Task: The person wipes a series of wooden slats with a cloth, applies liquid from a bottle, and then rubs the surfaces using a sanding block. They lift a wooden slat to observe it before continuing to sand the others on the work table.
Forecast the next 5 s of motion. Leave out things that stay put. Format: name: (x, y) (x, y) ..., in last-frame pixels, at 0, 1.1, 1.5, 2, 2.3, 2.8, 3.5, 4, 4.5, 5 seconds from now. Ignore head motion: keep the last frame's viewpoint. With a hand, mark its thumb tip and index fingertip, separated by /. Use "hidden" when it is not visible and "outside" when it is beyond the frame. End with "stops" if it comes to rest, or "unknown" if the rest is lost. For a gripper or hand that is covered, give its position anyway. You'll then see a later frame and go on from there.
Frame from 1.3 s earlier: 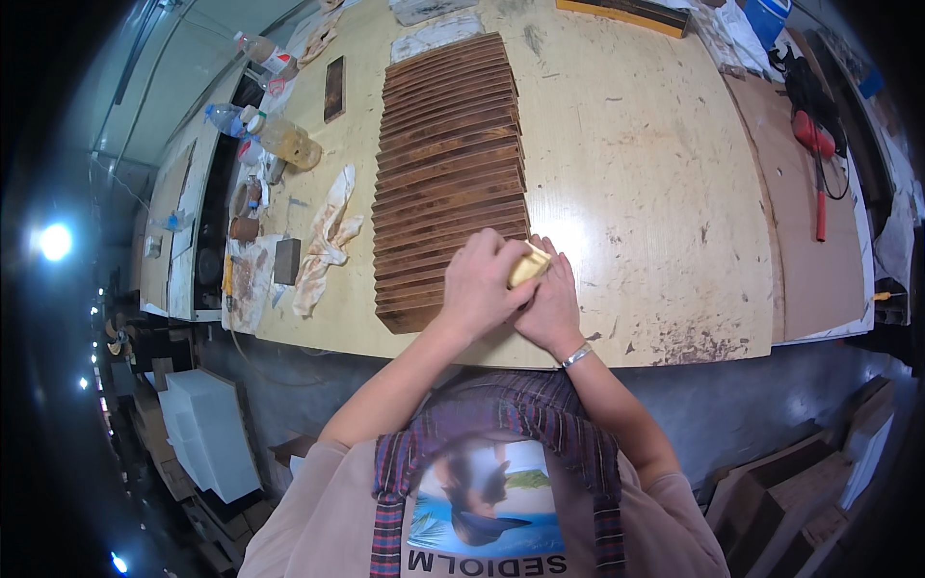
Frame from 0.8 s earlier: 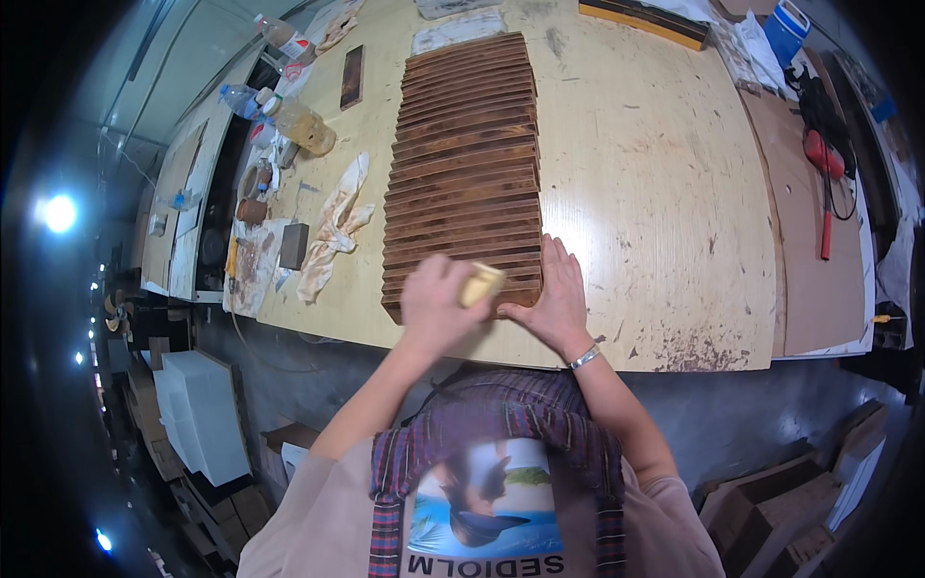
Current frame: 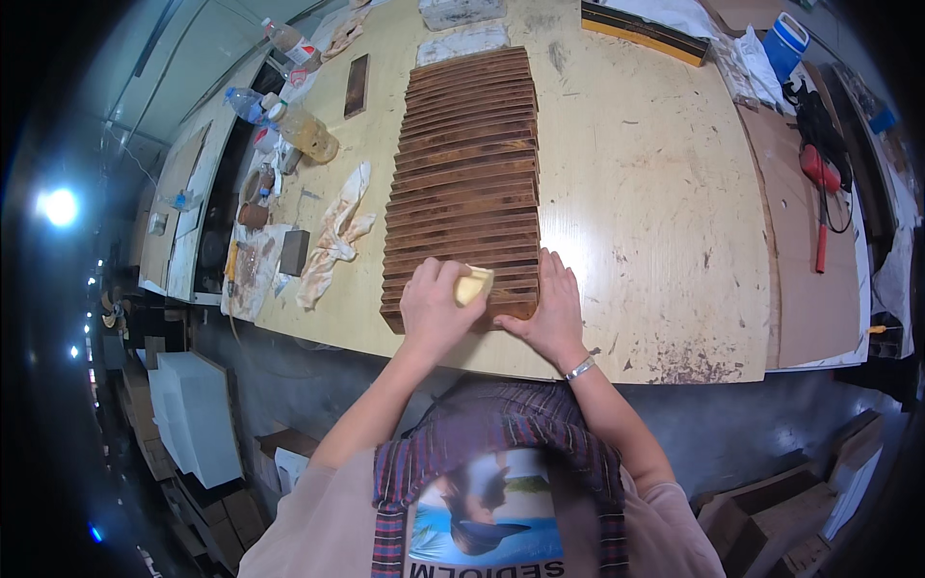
yellow sanding block: (473, 285) (463, 309) (406, 283) (427, 267) (400, 251) (364, 230) (430, 239) (367, 208) (382, 197) (463, 159)
left hand: (488, 286)/(471, 271) (450, 322)/(436, 303) (413, 301)/(398, 284) (400, 267)/(394, 248) (379, 242)/(387, 234) (347, 243)/(344, 230) (416, 245)/(410, 221) (387, 223)/(379, 201) (367, 197)/(379, 196) (468, 179)/(465, 153)
right hand: (503, 318)/(548, 253) (505, 321)/(551, 249) (507, 321)/(551, 250) (510, 323)/(549, 253) (509, 326)/(550, 253) (510, 326)/(551, 254) (511, 330)/(549, 255) (510, 329)/(550, 254) (553, 270)/(567, 230) (535, 217)/(541, 187)

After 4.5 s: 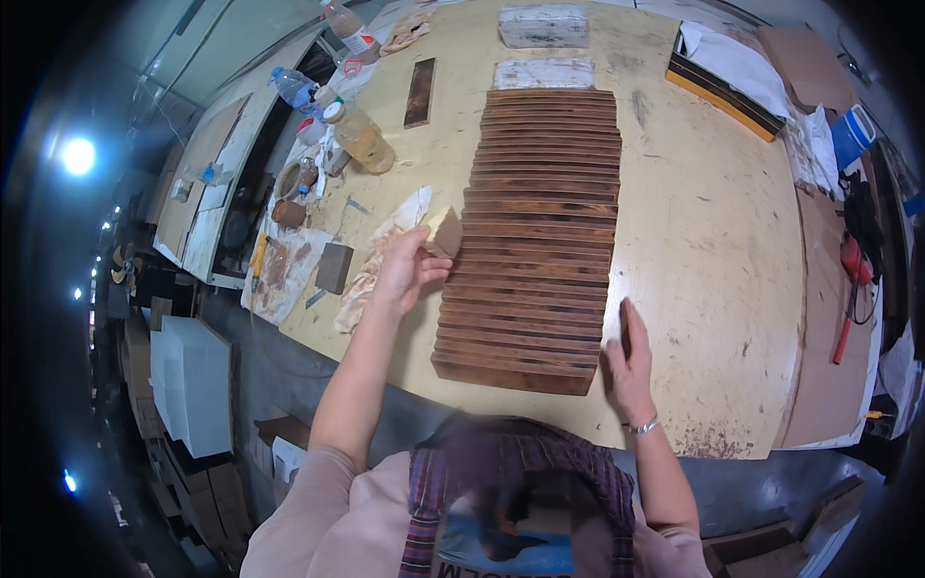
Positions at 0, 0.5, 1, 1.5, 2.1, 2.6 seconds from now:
yellow sanding block: (444, 233) (539, 210) (568, 205) (588, 214) (493, 192) (571, 191)
left hand: (429, 230)/(440, 229) (540, 232)/(542, 204) (557, 219)/(565, 195) (578, 225)/(578, 200) (496, 207)/(485, 182) (579, 208)/(567, 186)
right hand: (608, 340)/(627, 300) (597, 279)/(607, 249) (594, 276)/(605, 244) (595, 275)/(605, 244) (601, 265)/(610, 246) (605, 264)/(616, 234)

